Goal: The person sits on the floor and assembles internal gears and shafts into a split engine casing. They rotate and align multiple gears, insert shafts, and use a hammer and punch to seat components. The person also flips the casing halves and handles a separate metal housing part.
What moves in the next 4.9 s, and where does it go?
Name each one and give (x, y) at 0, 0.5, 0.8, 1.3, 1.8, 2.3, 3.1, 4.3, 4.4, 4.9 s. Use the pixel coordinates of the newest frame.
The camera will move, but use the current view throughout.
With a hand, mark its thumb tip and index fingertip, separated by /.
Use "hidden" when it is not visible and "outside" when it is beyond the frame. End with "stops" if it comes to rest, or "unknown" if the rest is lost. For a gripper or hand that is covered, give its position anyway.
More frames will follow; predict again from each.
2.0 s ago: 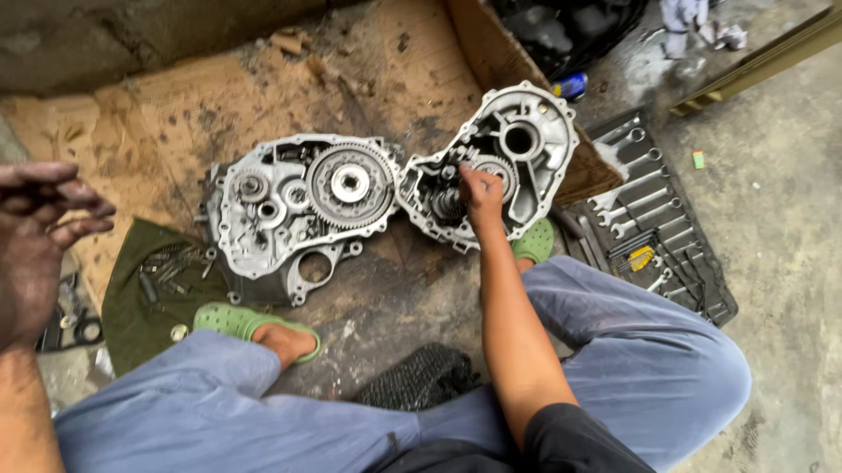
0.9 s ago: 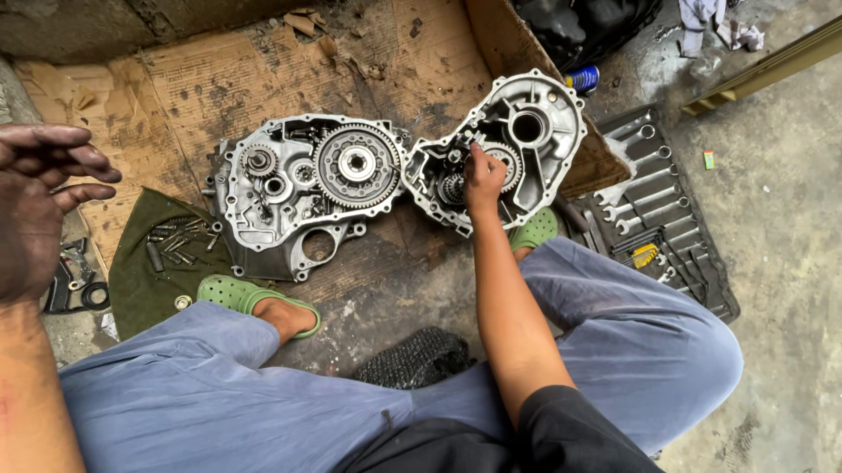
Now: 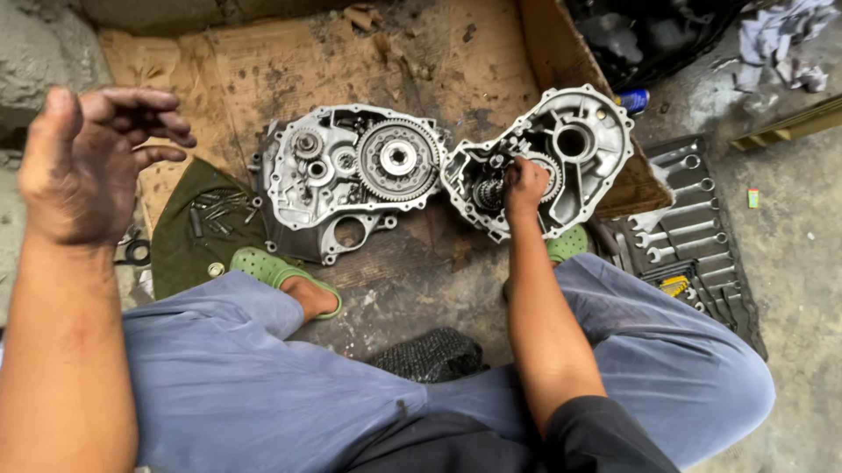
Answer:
casing half with large ring gear: (350, 177) (350, 177) (350, 177) (350, 177) (350, 177) (339, 167) (334, 168) (330, 184) (330, 182) (314, 169)
shaft with large stacked gears: (535, 179) (536, 171) (531, 171) (529, 168) (526, 170) (489, 186) stops
left hand: (49, 107)/(153, 121) (71, 89)/(167, 100) (67, 65)/(171, 90) (110, 75)/(179, 87) (174, 106)/(185, 106) (136, 167)/(143, 153) (188, 168)/(183, 155) (157, 178)/(152, 164) (162, 181)/(155, 170) (117, 175)/(113, 156)
right hand: (517, 152)/(512, 159) (523, 144)/(519, 161) (518, 145)/(515, 165) (514, 145)/(511, 168) (515, 145)/(510, 163) (363, 193)/(371, 180) (360, 205)/(366, 202) (399, 186)/(391, 190) (397, 179)/(389, 184) (335, 214)/(343, 218)

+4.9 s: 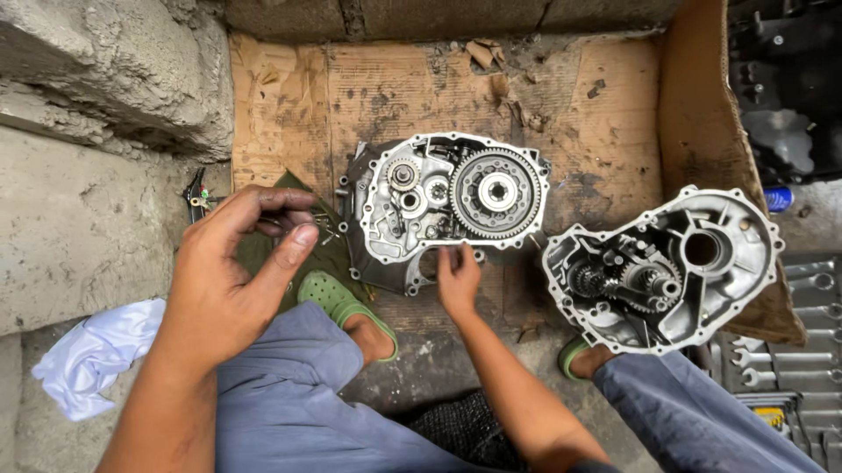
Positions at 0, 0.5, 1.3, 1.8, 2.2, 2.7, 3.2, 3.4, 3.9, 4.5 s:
shaft with large stacked gears: (651, 281) (651, 281) (651, 281) (651, 281) (651, 281) (650, 273) (647, 270) stops
left hand: (309, 233)/(305, 206) (281, 239)/(276, 209) (269, 241)/(263, 210) (279, 227)/(278, 198) (323, 213)/(320, 186) (340, 213)/(334, 195) (337, 211)/(331, 195) (337, 208)/(330, 194) (335, 208)/(330, 193) (347, 222)/(340, 202)
right hand: (443, 249)/(450, 253) (424, 217)/(414, 195) (419, 217)/(412, 194) (498, 198)/(495, 176) (655, 210)/(647, 210) (640, 232)/(626, 263) (644, 229)/(627, 263) (645, 230)/(629, 263) (664, 237)/(622, 266) (680, 247)/(629, 259)

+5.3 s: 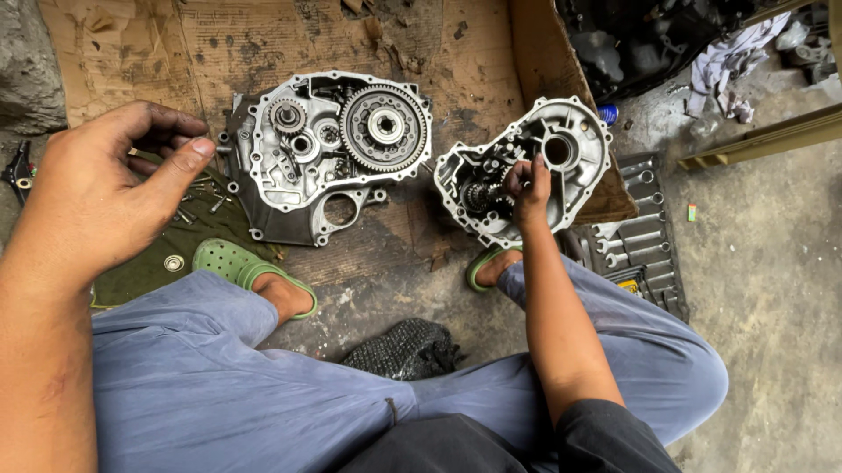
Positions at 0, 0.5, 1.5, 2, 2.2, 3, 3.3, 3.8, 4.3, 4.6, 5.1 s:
silver casing half with large round bore: (526, 173) (526, 173) (526, 173) (526, 173) (526, 173) (526, 173) (526, 173) (513, 166) (508, 170) stops
left hand: (201, 149)/(192, 130) (205, 149)/(194, 133) (215, 178)/(209, 155) (204, 194)/(194, 170) (191, 162)/(193, 161) (181, 125)/(168, 122) (217, 136)/(206, 130) (482, 215)/(478, 211) (493, 195)/(491, 206) (501, 191)/(485, 207) (499, 193)/(480, 213)
right hand: (544, 154)/(518, 187) (529, 153)/(516, 187) (517, 180)/(504, 205) (533, 175)/(505, 206) (546, 149)/(533, 154) (496, 214)/(506, 158) (490, 214)/(507, 160) (532, 157)/(533, 148) (492, 155)/(501, 168) (487, 156)/(499, 167) (493, 160)/(501, 168)

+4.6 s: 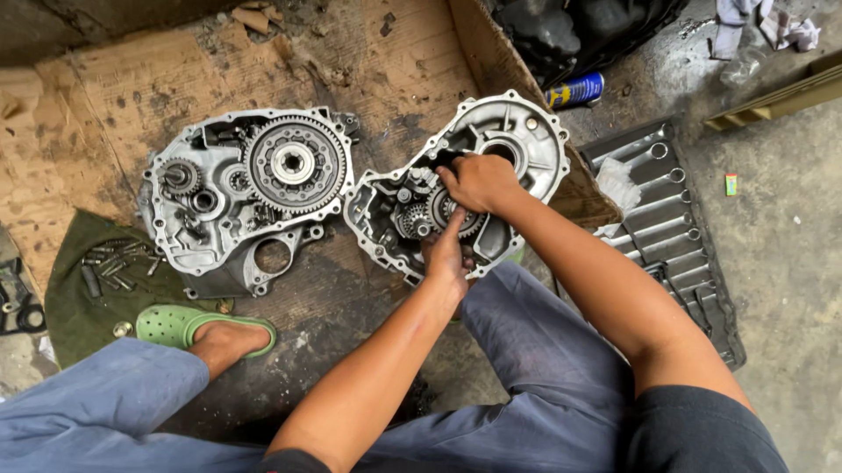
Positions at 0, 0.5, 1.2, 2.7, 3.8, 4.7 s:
left hand: (462, 209)/(452, 225) (460, 211)/(449, 233) (459, 211)/(444, 231) (434, 227)/(433, 231) (441, 225)/(443, 228) (451, 223)/(454, 225)
right hand: (439, 171)/(462, 178) (445, 175)/(462, 179) (444, 175)/(460, 178) (458, 187)/(450, 170) (462, 214)/(458, 183) (456, 225)/(453, 188)

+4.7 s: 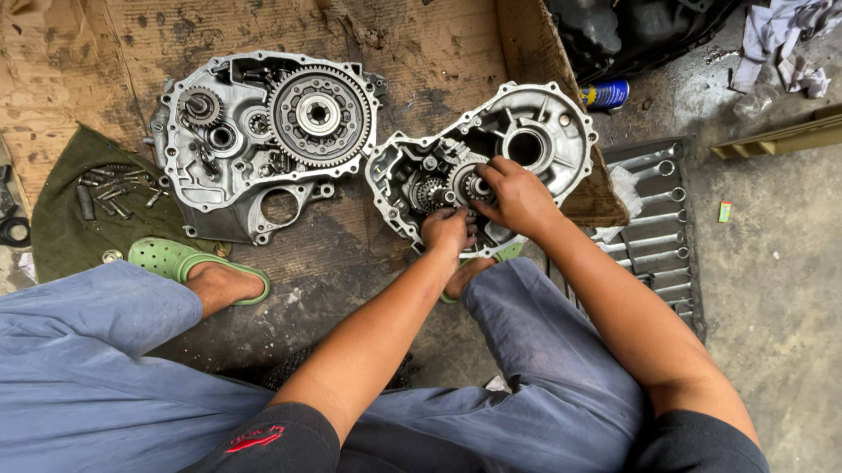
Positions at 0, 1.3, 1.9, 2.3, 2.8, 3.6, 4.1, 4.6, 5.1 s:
left hand: (466, 204)/(468, 208) (464, 199)/(463, 203) (396, 189)/(391, 185) (463, 173)/(457, 178) (450, 168)/(442, 194) (446, 150)/(431, 191) (449, 175)/(445, 197) (438, 187)/(444, 183) (422, 152)/(372, 95)
right hand: (475, 205)/(479, 168) (473, 205)/(486, 167) (461, 194)/(494, 171) (506, 168)/(521, 158) (524, 174)/(532, 168) (523, 174)/(531, 171) (523, 173)/(531, 172) (521, 169)/(534, 172) (518, 162)/(534, 167)

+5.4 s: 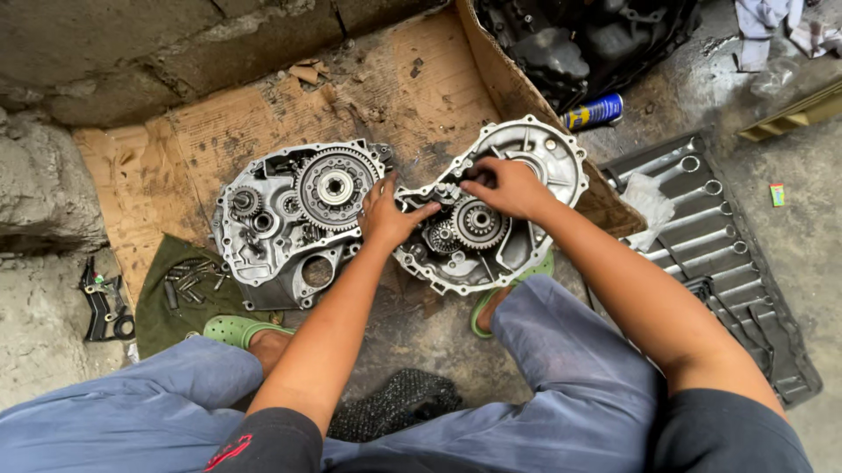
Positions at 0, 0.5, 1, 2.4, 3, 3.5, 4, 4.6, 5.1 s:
metal shift fork assembly: (447, 194) (452, 205) (459, 211) (455, 213) (450, 210) (448, 210) (442, 205) (449, 212) (446, 218)
left hand: (439, 208)/(391, 171) (435, 236)/(433, 237) (458, 243)/(454, 242) (449, 239)/(444, 245) (450, 234)/(440, 240) (448, 234)/(437, 240) (438, 225)/(430, 225) (442, 212)/(430, 214) (438, 219)/(428, 220)
right hand: (467, 187)/(478, 173) (468, 206)/(469, 192) (475, 215)/(468, 197) (472, 219)/(476, 199) (464, 203)/(463, 196) (458, 203)/(463, 198) (448, 196)/(451, 192) (528, 147)/(544, 129) (487, 241)/(483, 206)

